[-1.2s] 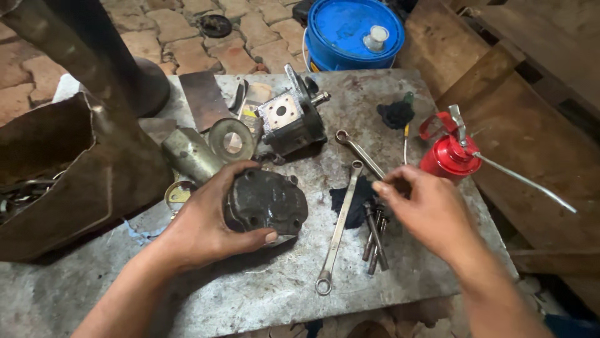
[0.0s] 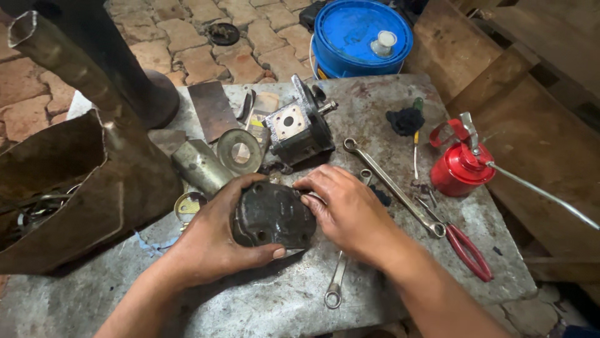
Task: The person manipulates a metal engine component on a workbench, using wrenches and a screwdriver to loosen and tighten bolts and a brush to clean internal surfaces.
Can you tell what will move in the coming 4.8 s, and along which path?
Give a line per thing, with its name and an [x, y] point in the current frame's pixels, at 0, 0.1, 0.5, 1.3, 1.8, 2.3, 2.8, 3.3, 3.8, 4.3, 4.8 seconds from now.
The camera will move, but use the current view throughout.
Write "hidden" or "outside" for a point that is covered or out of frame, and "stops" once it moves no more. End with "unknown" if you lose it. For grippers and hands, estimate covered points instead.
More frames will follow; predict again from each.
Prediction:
steel bolt: [311, 195] [309, 192] [304, 191] [304, 192] [301, 194] [301, 194] [301, 190] [301, 188] [301, 195] [301, 193] hidden

